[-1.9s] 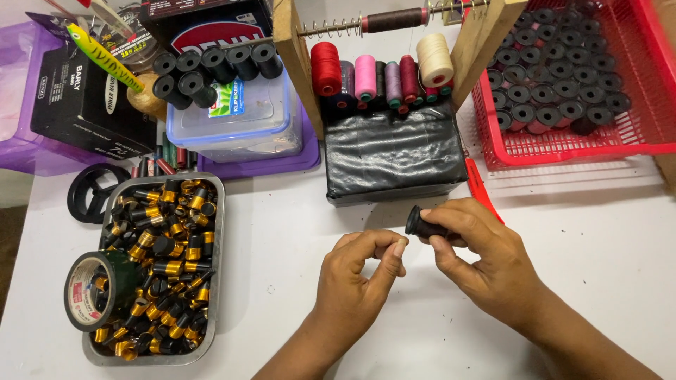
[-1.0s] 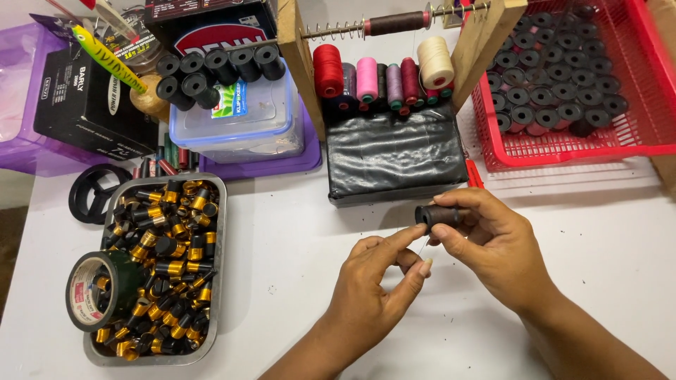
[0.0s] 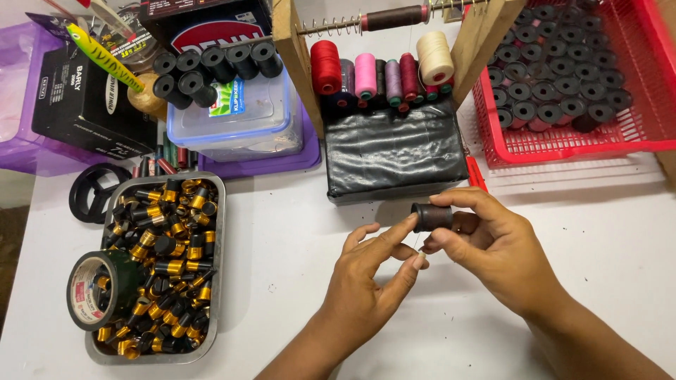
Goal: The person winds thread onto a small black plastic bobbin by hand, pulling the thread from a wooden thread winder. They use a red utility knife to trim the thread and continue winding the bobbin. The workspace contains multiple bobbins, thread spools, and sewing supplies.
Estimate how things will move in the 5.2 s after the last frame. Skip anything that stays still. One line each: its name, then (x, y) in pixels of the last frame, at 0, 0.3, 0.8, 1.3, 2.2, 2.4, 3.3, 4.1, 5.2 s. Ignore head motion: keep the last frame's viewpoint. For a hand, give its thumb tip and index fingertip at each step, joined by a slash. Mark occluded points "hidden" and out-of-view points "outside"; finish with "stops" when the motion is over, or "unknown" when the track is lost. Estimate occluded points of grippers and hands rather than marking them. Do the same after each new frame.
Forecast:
left hand: (418, 262)/(416, 219) (420, 267)/(419, 218) (425, 270)/(417, 220) (427, 272)/(419, 218) (425, 272)/(418, 215) (428, 274)/(421, 217) (423, 270)/(419, 217) (427, 274)/(421, 219) (429, 273)/(420, 217)
right hand: (437, 236)/(432, 203) (430, 240)/(434, 204) (446, 225)/(435, 196) (435, 231)/(433, 204) (448, 216)/(434, 201) (435, 234)/(434, 202) (449, 213)/(434, 207) (445, 226)/(432, 200) (447, 223)/(434, 205)

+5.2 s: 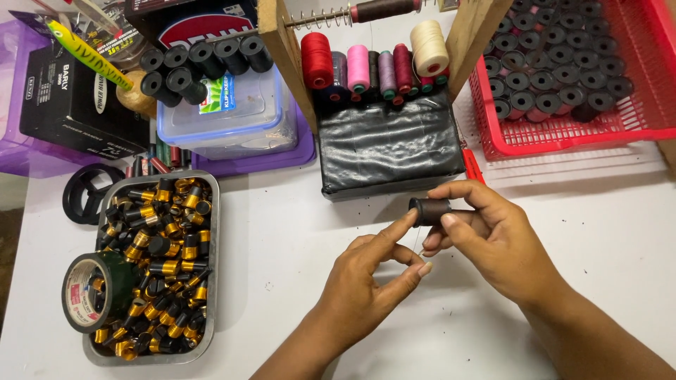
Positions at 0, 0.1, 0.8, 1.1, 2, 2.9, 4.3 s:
black plastic bobbin with brown thread: (430, 211) (429, 211) (431, 211) (428, 209) (427, 207) (432, 203) (451, 203)
left hand: (425, 271)/(415, 213) (424, 270)/(414, 212) (425, 271)/(419, 210) (424, 269)/(415, 209) (421, 271)/(412, 206) (425, 265)/(414, 204) (405, 244)/(411, 221)
right hand: (443, 219)/(431, 200) (444, 214)/(430, 196) (428, 231)/(431, 199) (434, 226)/(429, 195) (422, 232)/(429, 191) (443, 213)/(438, 187) (473, 204)/(459, 189)

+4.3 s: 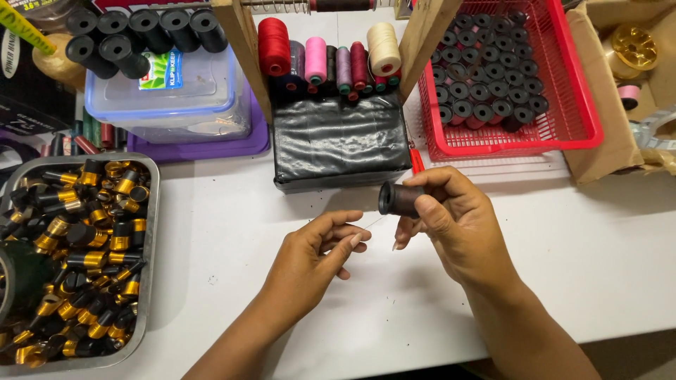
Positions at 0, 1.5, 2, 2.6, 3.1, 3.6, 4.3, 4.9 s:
black plastic bobbin with brown thread: (401, 199) (407, 187) (413, 180) (393, 197) (380, 262) (366, 229) (388, 193) (396, 187)
left hand: (357, 240)/(363, 217) (327, 238)/(331, 238) (338, 229)/(340, 227) (342, 225)/(344, 198) (327, 210)/(332, 183) (293, 211)/(291, 198) (315, 232)/(317, 230) (322, 231)/(324, 228)
right hand: (421, 201)/(408, 187) (404, 204)/(421, 181) (410, 204)/(434, 177) (412, 206)/(410, 193) (396, 262)/(383, 243) (372, 250)/(376, 229) (385, 213)/(403, 192) (393, 207)/(410, 184)

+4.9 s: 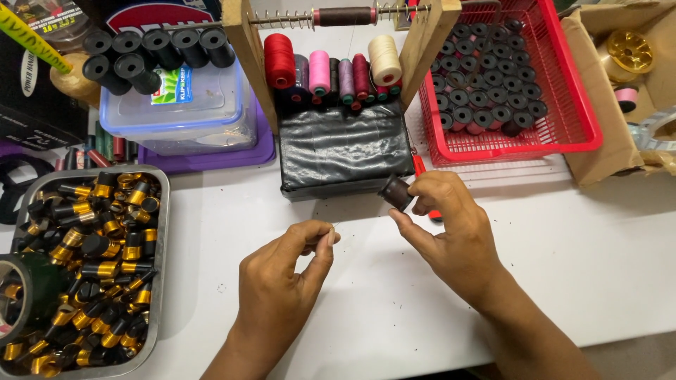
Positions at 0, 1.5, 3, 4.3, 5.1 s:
black plastic bobbin with brown thread: (397, 193) (394, 205) (373, 237) (396, 191) (382, 201)
left hand: (325, 238)/(327, 235) (352, 244)/(346, 204) (296, 215)/(288, 196) (302, 221)/(299, 220) (292, 221)/(289, 220)
right hand: (394, 213)/(410, 190) (409, 216)/(411, 199) (379, 258)/(388, 239) (399, 207)/(406, 189) (388, 212)/(389, 194)

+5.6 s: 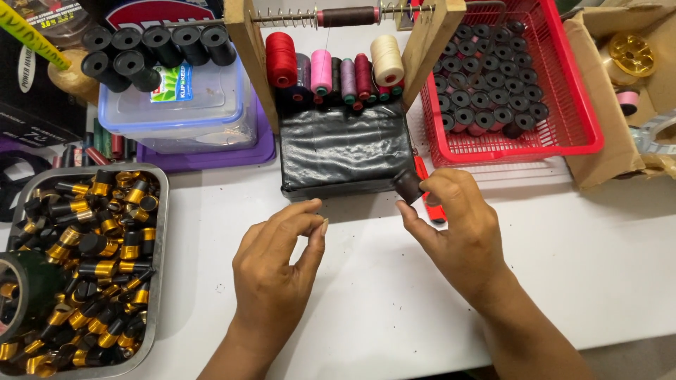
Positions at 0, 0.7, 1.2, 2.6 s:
black plastic bobbin with brown thread: (408, 186) (399, 200) (385, 219) (396, 197)
left hand: (317, 225)/(319, 228) (332, 227)/(334, 227) (341, 233)/(343, 229) (308, 236)/(310, 234)
right hand: (403, 200)/(424, 186) (412, 211)/(415, 197) (409, 219)/(401, 216) (394, 216)/(409, 196)

